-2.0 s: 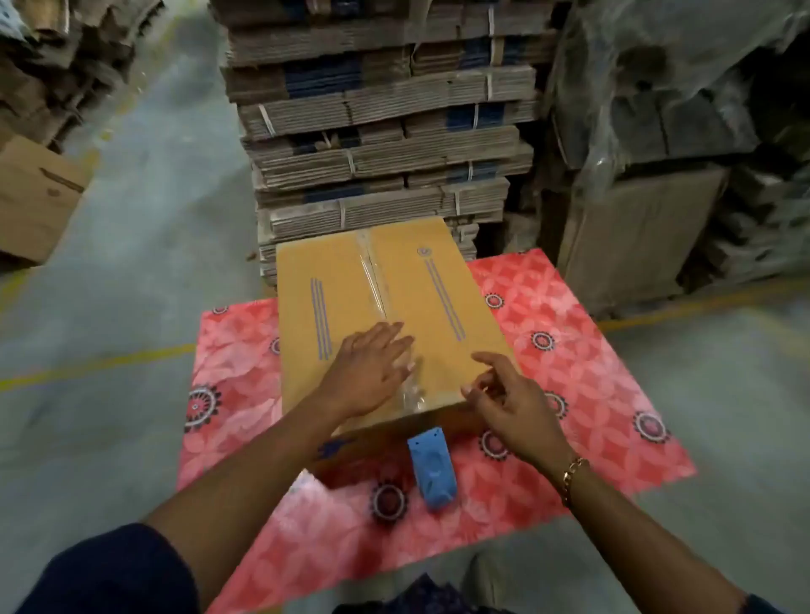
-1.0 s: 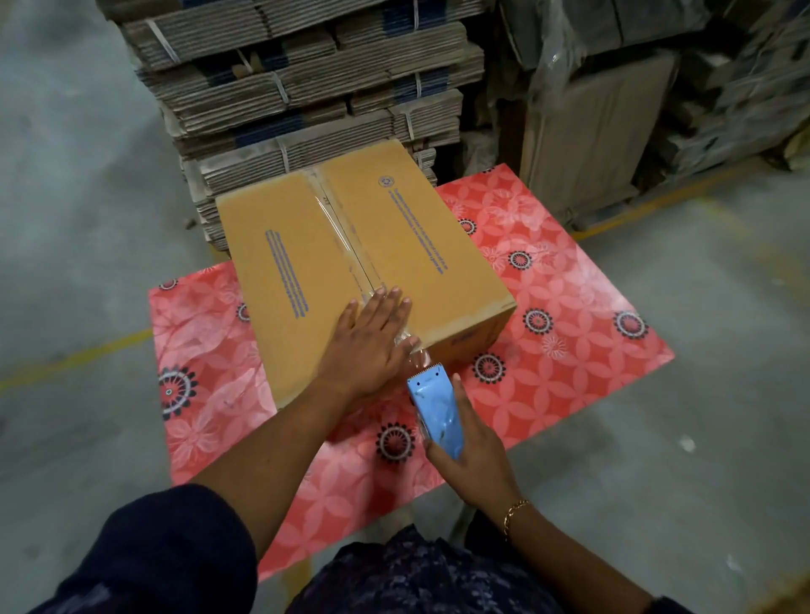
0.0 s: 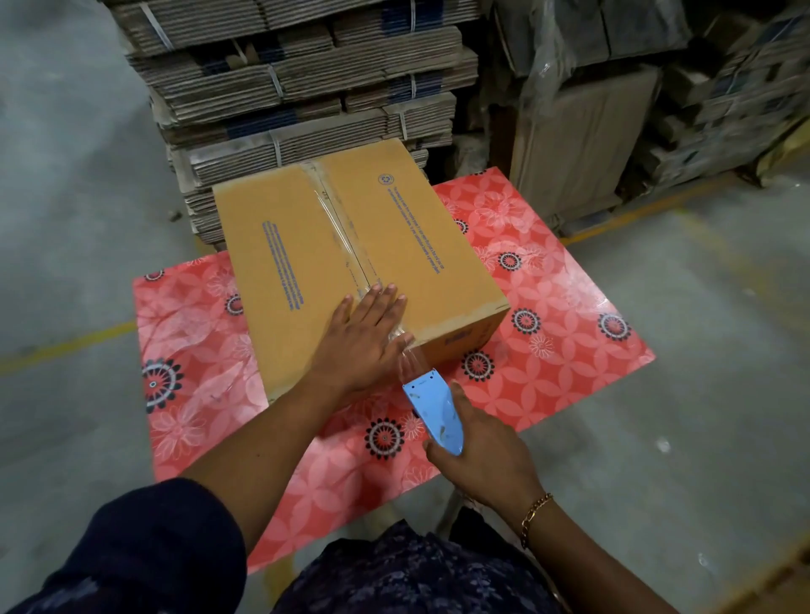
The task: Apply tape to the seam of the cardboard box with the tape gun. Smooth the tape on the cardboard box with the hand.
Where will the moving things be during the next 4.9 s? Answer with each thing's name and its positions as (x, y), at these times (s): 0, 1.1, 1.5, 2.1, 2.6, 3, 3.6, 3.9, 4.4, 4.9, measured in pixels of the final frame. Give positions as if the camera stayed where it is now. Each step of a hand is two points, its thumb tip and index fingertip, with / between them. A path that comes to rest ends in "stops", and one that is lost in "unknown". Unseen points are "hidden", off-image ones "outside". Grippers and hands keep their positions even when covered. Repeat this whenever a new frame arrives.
blue tape gun with tape roll: (437, 415) (445, 410) (456, 430) (454, 418) stops
left hand: (406, 332)/(400, 293) (402, 359)/(411, 316) (399, 358)/(410, 317) (401, 360)/(410, 316) (401, 361)/(412, 317) (387, 356)/(391, 309) (402, 367)/(406, 370) (401, 362)/(406, 367) (399, 357)/(400, 369) (382, 385)/(375, 415)
right hand: (427, 437)/(456, 373) (415, 392)/(447, 390) (458, 461)/(450, 406) (475, 448)/(447, 413) (419, 355)/(421, 365) (419, 357)/(421, 364) (421, 361)/(419, 361) (417, 356)/(417, 360) (420, 357)/(431, 351) (412, 346)/(420, 334)

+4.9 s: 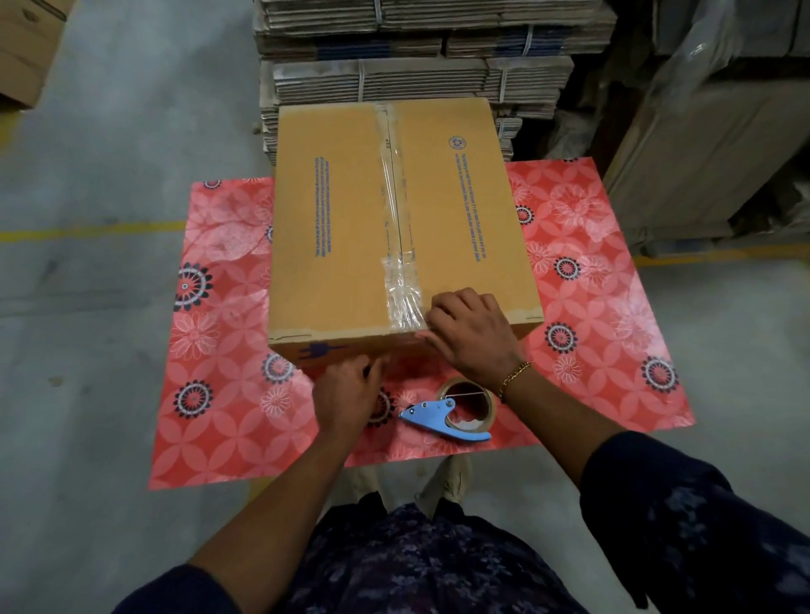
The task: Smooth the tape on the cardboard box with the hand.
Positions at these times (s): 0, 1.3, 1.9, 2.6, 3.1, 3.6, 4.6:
left hand: (384, 358)/(367, 384) (403, 352)/(394, 288) (399, 340)/(393, 287) (399, 338)/(393, 287) (401, 334)/(393, 288) (387, 347)/(394, 289) (388, 349)/(392, 289)
right hand: (424, 330)/(436, 320) (414, 335)/(433, 310) (427, 345)/(432, 309) (418, 335)/(431, 309) (419, 341)/(430, 309) (437, 342)/(431, 309) (480, 387)/(491, 379)

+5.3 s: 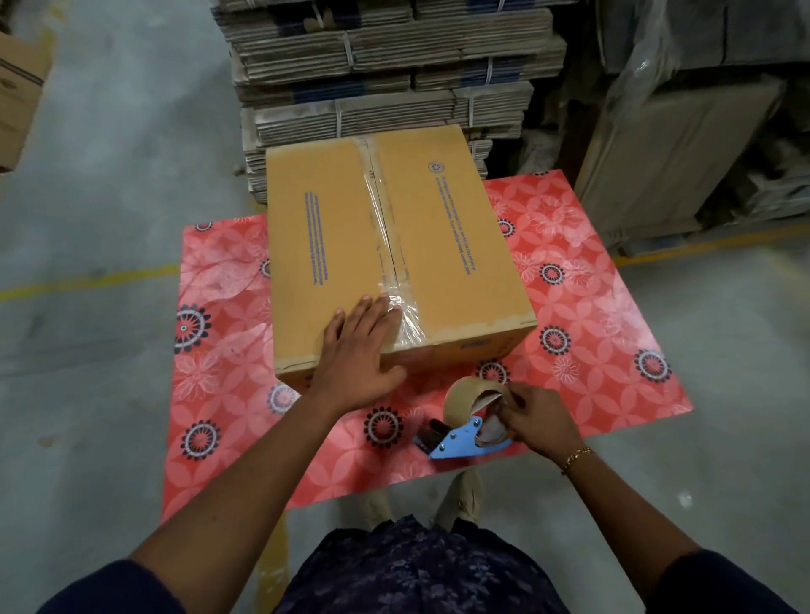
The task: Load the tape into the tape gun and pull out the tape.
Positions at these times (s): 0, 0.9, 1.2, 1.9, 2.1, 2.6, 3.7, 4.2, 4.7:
blue tape gun with tape roll: (468, 422) (475, 302) (450, 275) (448, 275) (435, 269) (433, 254) (492, 379) (482, 274) (469, 265)
left hand: (401, 368)/(399, 305) (454, 306)/(470, 312) (433, 275)/(454, 283) (412, 253)/(468, 279) (403, 251)/(453, 276) (398, 240)/(450, 268) (483, 343)/(517, 381) (495, 236)/(482, 268) (457, 227)/(451, 270)
right hand: (501, 404)/(509, 415) (506, 254)/(499, 219) (499, 337)/(503, 303) (463, 325)/(460, 319) (467, 332)/(459, 330) (474, 344)/(464, 343) (497, 490)/(499, 488) (488, 355)/(487, 353) (466, 336)/(465, 336)

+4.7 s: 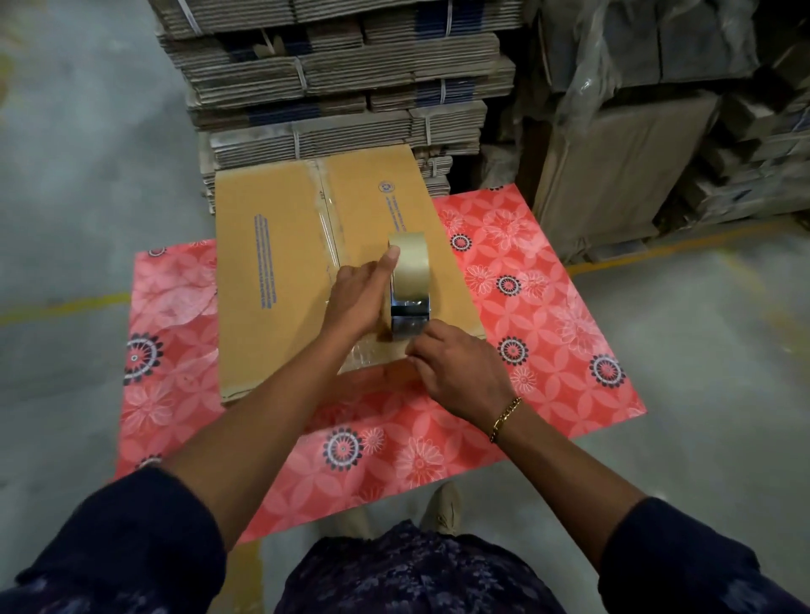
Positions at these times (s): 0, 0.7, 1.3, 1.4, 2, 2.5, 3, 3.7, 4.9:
blue tape gun with tape roll: (409, 285) (409, 284) (409, 284) (409, 284) (409, 284) (409, 284) (409, 284) (409, 284) (535, 275)
left hand: (395, 249)/(394, 290) (398, 347)/(395, 346) (402, 337)/(402, 339) (401, 334)/(401, 337) (407, 345)/(395, 342) (410, 340)/(385, 326) (388, 352)/(385, 331) (386, 272)/(416, 284) (537, 251)/(543, 273)
right hand: (408, 355)/(410, 355) (441, 345)/(445, 300) (428, 342)/(428, 345) (428, 341)/(428, 345) (425, 345)/(431, 343) (418, 334)/(445, 324) (448, 348)/(442, 336) (395, 283)/(419, 281) (549, 275)/(535, 279)

